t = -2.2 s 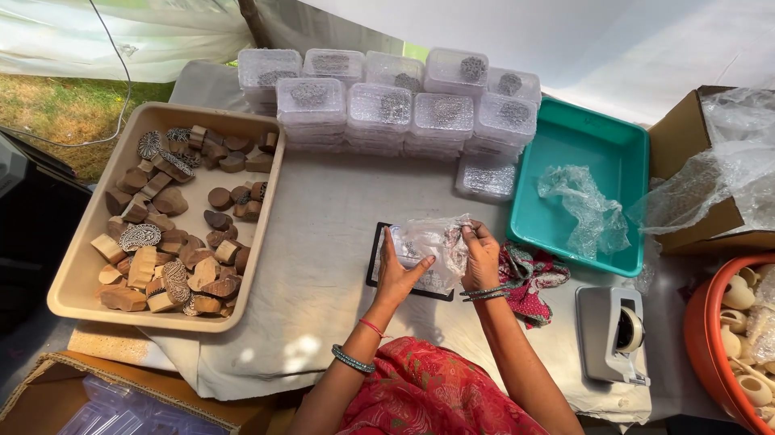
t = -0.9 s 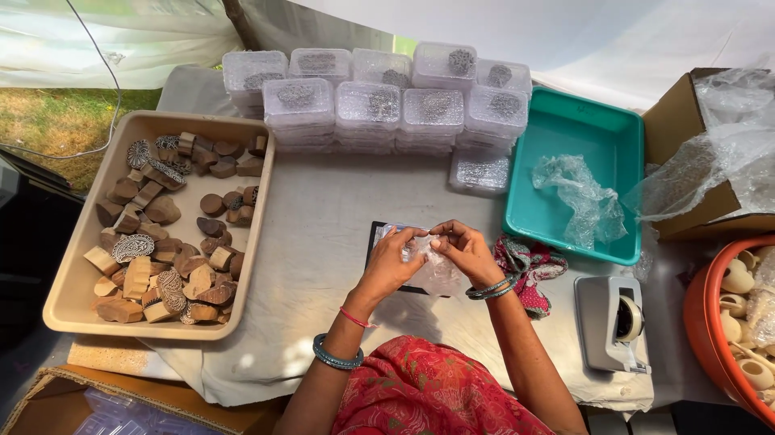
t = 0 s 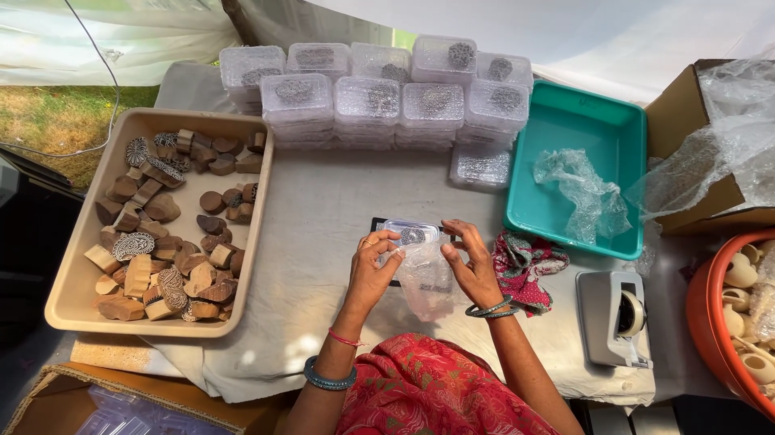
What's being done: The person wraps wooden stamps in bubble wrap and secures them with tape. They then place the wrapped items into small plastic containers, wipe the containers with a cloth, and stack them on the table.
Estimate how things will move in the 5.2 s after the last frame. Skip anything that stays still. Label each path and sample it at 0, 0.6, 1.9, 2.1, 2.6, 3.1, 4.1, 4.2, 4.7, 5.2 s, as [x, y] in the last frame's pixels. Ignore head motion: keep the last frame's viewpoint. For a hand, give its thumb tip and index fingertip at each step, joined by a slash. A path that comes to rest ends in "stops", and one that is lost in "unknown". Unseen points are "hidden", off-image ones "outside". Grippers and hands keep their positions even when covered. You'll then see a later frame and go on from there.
clear bubble wrap sheet: [425, 277] [417, 277] [417, 198] [403, 247] [410, 254] [411, 258] [405, 249] [405, 247] [400, 243] [396, 236]
left hand: [402, 252]/[398, 254] [398, 242]/[400, 250] [361, 197]/[367, 190] [352, 234]/[361, 222] [372, 271]/[368, 227] [366, 275]/[370, 226] [356, 246]/[355, 250] [353, 245]/[351, 249] [348, 236]/[340, 241] [406, 263]/[398, 247]
right hand: [440, 247]/[443, 228] [425, 254]/[426, 247] [453, 235]/[453, 224] [435, 272]/[427, 267] [451, 239]/[469, 220] [462, 227]/[464, 232] [441, 219]/[448, 224] [444, 216]/[453, 223] [453, 223]/[464, 218] [450, 241]/[452, 243]

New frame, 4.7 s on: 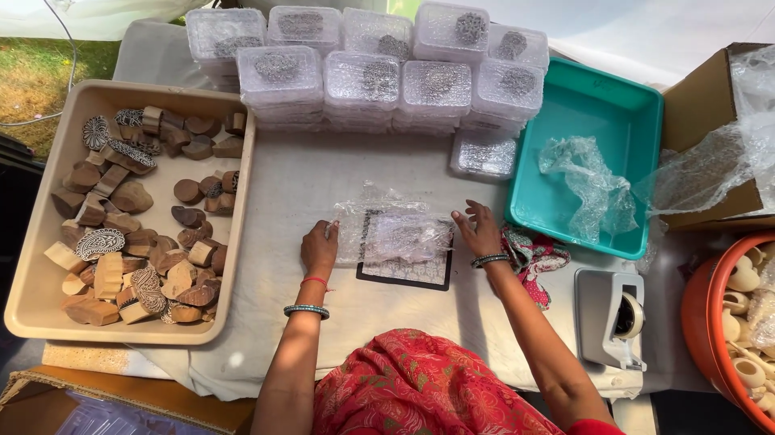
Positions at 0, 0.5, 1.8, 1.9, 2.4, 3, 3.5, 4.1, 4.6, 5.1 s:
clear bubble wrap sheet: [395, 231] [392, 227] [392, 220] [392, 218] [393, 218] [397, 231] [401, 229] [403, 229] [406, 233] [411, 250]
left hand: [340, 223]/[330, 227] [403, 259]/[395, 241] [410, 264]/[414, 259] [410, 265]/[415, 259] [406, 266]/[414, 257] [418, 281]/[416, 273] [390, 261]/[375, 228] [410, 241]/[413, 220] [398, 267]/[384, 206] [389, 243]/[378, 221]
right hand: [453, 213]/[465, 206] [449, 231]/[451, 232] [445, 233]/[450, 236] [450, 233]/[454, 235] [478, 216]/[478, 212] [444, 244]/[446, 220] [402, 265]/[422, 217] [412, 265]/[421, 221] [413, 267]/[433, 212] [440, 242]/[443, 242]

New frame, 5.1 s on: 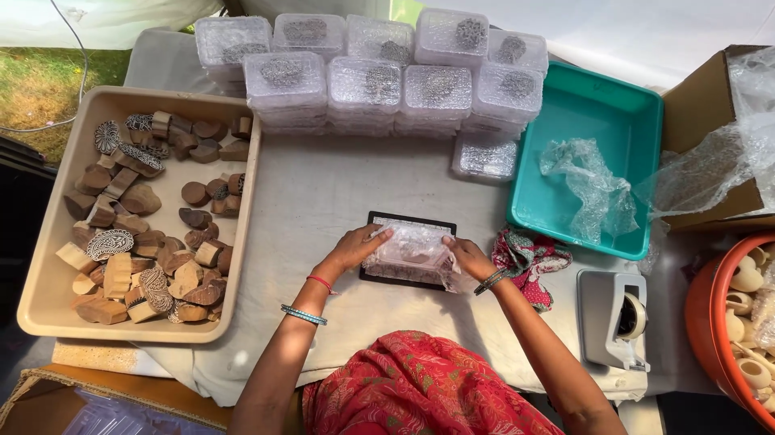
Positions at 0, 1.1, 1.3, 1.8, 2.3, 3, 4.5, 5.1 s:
clear bubble wrap sheet: [413, 253] [406, 231] [404, 232] [402, 231] [403, 238] [417, 242] stops
left hand: [391, 245]/[381, 223] [410, 283]/[415, 259] [414, 281]/[418, 252] [415, 273]/[420, 242] [370, 238]/[356, 219] [414, 256]/[414, 232] stops
right hand: [442, 244]/[445, 245] [433, 217]/[427, 194] [434, 222]/[422, 214] [430, 240]/[422, 228] [424, 244]/[419, 233] [451, 252]/[453, 237] [437, 263]/[435, 250] [436, 267]/[440, 245]

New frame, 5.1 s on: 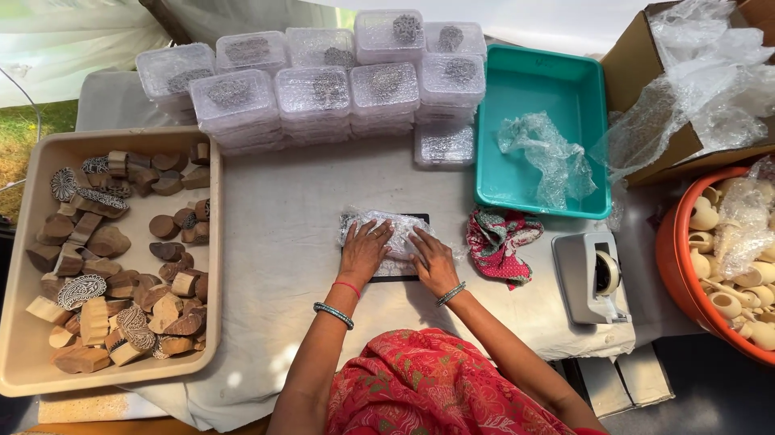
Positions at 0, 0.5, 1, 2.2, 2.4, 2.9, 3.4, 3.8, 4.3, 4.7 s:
clear bubble wrap sheet: [389, 233] [390, 235] [389, 234] [407, 233] [415, 231] stops
small clear plastic container with stamp: [392, 234] [393, 235] [392, 235] [405, 232] [413, 231] [417, 229] stops
left hand: [390, 249]/[392, 229] [388, 249]/[391, 229] [389, 249]/[392, 229] [396, 245]/[399, 227] [400, 239]/[403, 224] [405, 237]/[404, 216] [405, 235]/[402, 222] [404, 239]/[403, 220] [403, 237]/[401, 223] [405, 243]/[408, 225]
right hand: [413, 258]/[413, 236] [415, 264]/[424, 243] [416, 247]/[415, 241] [572, 287]/[574, 285] [647, 305]/[650, 304] [622, 299]/[623, 301] [631, 297]/[630, 301] [635, 310]/[633, 313] [628, 319]/[625, 323] [653, 352]/[663, 349]

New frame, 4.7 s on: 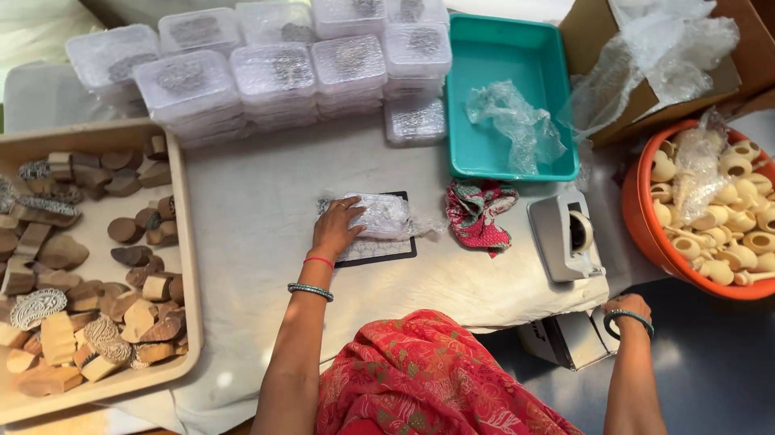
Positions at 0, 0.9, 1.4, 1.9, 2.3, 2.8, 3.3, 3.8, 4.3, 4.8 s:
clear bubble wrap sheet: [379, 217] [349, 226] stops
small clear plastic container with stamp: [378, 216] [353, 225] stops
left hand: [365, 230]/[366, 210] [350, 239]/[349, 221] [351, 234]/[351, 206] [347, 228]/[351, 213] [347, 225]/[351, 213] [347, 226]/[351, 214] [346, 228]/[350, 214] [346, 230]/[353, 214] [368, 243]/[376, 224] [369, 243]/[376, 226]
right hand: [605, 308]/[614, 304] [364, 210]/[367, 218] [363, 208]/[368, 216] [364, 214]/[367, 220] [364, 216]/[370, 226] [362, 222]/[372, 233] [357, 240]/[360, 217] [390, 242]/[397, 210] [400, 250]/[396, 235] [388, 256]/[388, 239]

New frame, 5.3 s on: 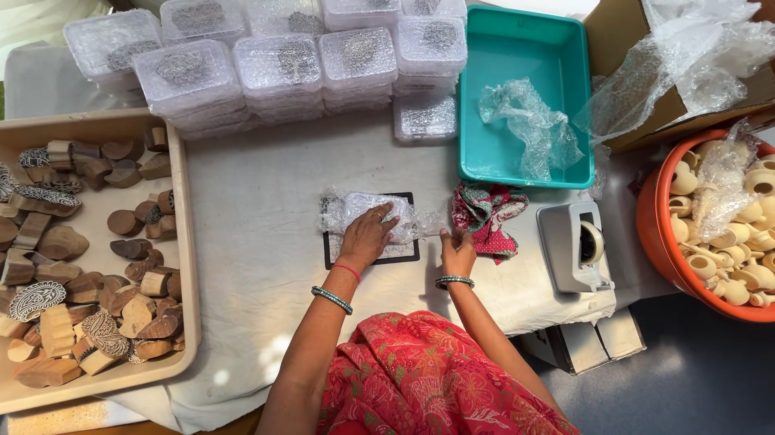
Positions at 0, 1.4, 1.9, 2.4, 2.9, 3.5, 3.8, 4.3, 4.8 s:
left hand: [390, 236]/[398, 218] [391, 236]/[399, 218] [391, 236]/[399, 218] [391, 236]/[399, 218] [391, 236]/[399, 217] [391, 236]/[399, 217] [391, 236]/[399, 218] [393, 225]/[387, 197] [383, 219]/[384, 208]
right hand: [441, 230]/[450, 231] [431, 228]/[429, 217] [415, 229]/[419, 222] [430, 228]/[429, 214] [412, 221]/[424, 204] [413, 215]/[418, 212] [406, 217]/[407, 215] [400, 242]/[398, 218] [396, 242]/[388, 226]

